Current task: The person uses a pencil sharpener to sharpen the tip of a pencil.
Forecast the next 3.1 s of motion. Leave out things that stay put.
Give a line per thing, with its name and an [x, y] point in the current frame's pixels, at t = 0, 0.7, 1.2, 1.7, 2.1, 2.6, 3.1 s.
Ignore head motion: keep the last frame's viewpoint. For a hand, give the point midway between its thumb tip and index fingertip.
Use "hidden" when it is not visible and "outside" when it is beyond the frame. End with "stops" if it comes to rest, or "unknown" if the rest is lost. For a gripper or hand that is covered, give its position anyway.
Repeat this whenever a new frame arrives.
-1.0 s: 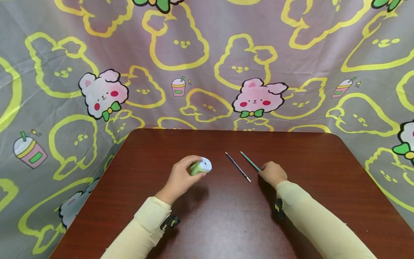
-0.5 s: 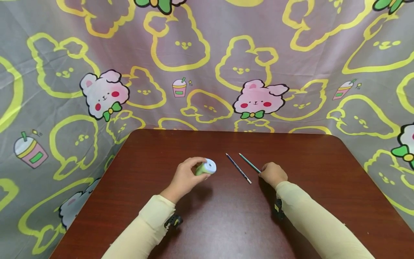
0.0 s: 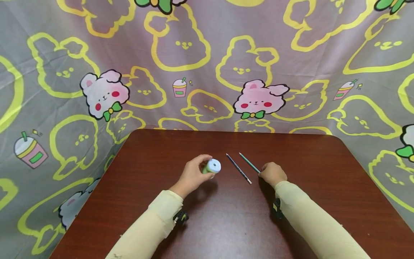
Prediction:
green and white pencil sharpener: [212, 167] [217, 164] [219, 162] [220, 164] stops
left hand: [213, 168] [218, 164] stops

